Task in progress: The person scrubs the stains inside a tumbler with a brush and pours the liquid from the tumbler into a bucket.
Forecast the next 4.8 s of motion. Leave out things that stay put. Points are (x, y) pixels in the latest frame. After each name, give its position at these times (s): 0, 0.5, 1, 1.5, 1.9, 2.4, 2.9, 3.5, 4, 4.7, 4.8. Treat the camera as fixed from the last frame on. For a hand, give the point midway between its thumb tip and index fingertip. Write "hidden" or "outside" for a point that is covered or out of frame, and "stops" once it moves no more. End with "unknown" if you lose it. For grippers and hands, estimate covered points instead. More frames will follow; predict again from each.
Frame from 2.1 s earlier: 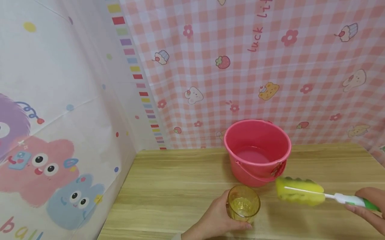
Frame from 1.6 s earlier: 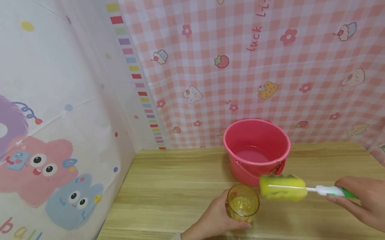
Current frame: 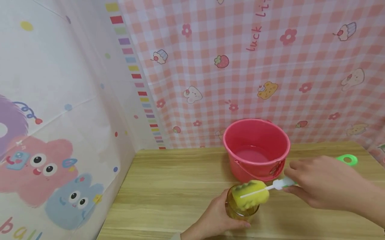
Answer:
yellow sponge brush with green and white handle: (283, 183) (274, 182) (264, 183) (258, 186) (255, 188) (252, 190) (249, 192) (250, 194) (245, 194) (247, 189) (248, 189)
right hand: (281, 184) (278, 182) (274, 176) (267, 175) (263, 178) (259, 181) (256, 185) (254, 189) (246, 194) (248, 187) (249, 186)

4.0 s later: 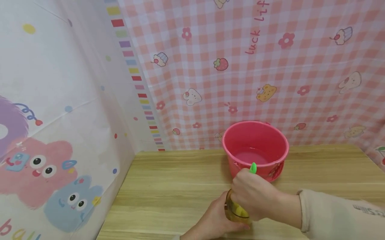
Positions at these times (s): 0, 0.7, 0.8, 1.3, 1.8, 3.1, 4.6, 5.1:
yellow sponge brush with green and white handle: (244, 196) (246, 191) (247, 191) (249, 194) (245, 196) (246, 188) (240, 190) (245, 186)
right hand: (245, 195) (247, 188) (248, 187) (253, 189) (247, 193) (248, 184) (242, 185) (247, 180)

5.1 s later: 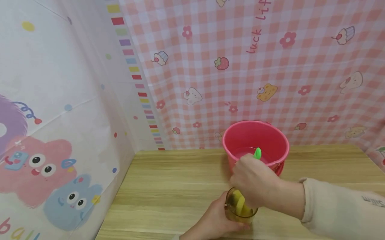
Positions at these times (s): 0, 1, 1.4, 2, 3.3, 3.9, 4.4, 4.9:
yellow sponge brush with green and white handle: (245, 186) (247, 192) (242, 190) (247, 183) (249, 192) (245, 185) (253, 183) (260, 185)
right hand: (247, 180) (248, 187) (243, 186) (249, 179) (248, 187) (246, 182) (255, 179) (260, 181)

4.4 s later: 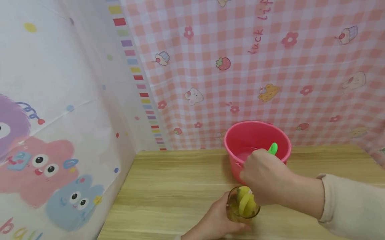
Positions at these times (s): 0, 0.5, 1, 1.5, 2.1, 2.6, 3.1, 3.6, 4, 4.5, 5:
yellow sponge brush with green and white handle: (255, 183) (262, 185) (260, 189) (254, 188) (253, 182) (261, 181) (266, 185) (262, 188) (257, 187) (258, 183) (267, 181)
right hand: (257, 180) (262, 181) (262, 186) (256, 185) (253, 179) (261, 177) (265, 182) (263, 186) (258, 184) (259, 182) (266, 180)

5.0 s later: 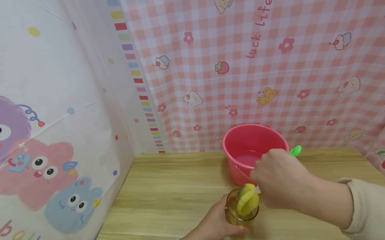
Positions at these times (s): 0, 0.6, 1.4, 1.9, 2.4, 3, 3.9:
yellow sponge brush with green and white handle: (265, 183) (267, 185) (256, 182) (265, 178) (272, 182) (262, 183) (272, 178)
right hand: (264, 182) (266, 183) (257, 181) (264, 177) (270, 181) (266, 182) (277, 177)

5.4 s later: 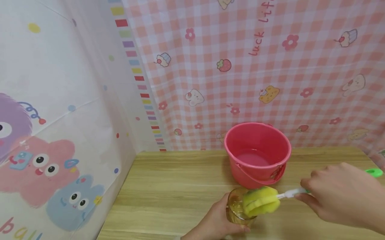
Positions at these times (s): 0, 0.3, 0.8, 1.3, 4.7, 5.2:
yellow sponge brush with green and white handle: (298, 192) (302, 196) (309, 201) (311, 206) hidden hidden
right hand: (299, 195) (306, 200) (308, 201) (311, 205) unknown

